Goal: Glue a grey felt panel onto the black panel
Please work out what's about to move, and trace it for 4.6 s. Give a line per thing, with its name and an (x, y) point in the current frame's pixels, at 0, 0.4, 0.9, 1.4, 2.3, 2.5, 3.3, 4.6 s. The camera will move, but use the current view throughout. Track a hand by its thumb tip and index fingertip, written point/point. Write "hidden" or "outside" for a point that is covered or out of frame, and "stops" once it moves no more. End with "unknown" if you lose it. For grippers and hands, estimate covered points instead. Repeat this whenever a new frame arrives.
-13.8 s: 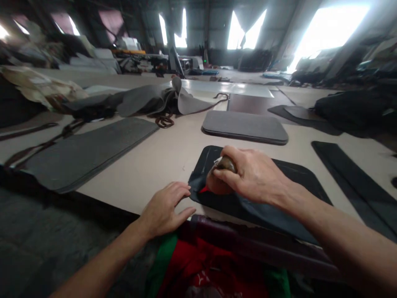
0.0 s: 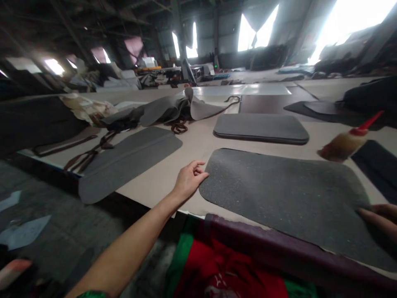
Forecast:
grey felt panel: (282, 195) (283, 194) (279, 193) (275, 193) (273, 192) (264, 186) (257, 188) (258, 191)
left hand: (208, 174)/(206, 165) (206, 176)/(205, 165) (228, 186)/(229, 176) (228, 173)/(224, 164) (230, 175)/(231, 166) (230, 174)/(231, 166) (229, 176)/(229, 165) (233, 156)/(233, 145)

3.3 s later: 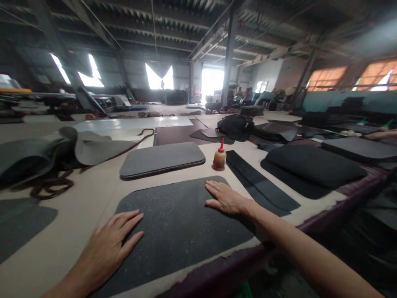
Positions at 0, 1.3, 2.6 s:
left hand: (142, 233)/(144, 216) (146, 202)/(147, 187) (157, 196)/(155, 185)

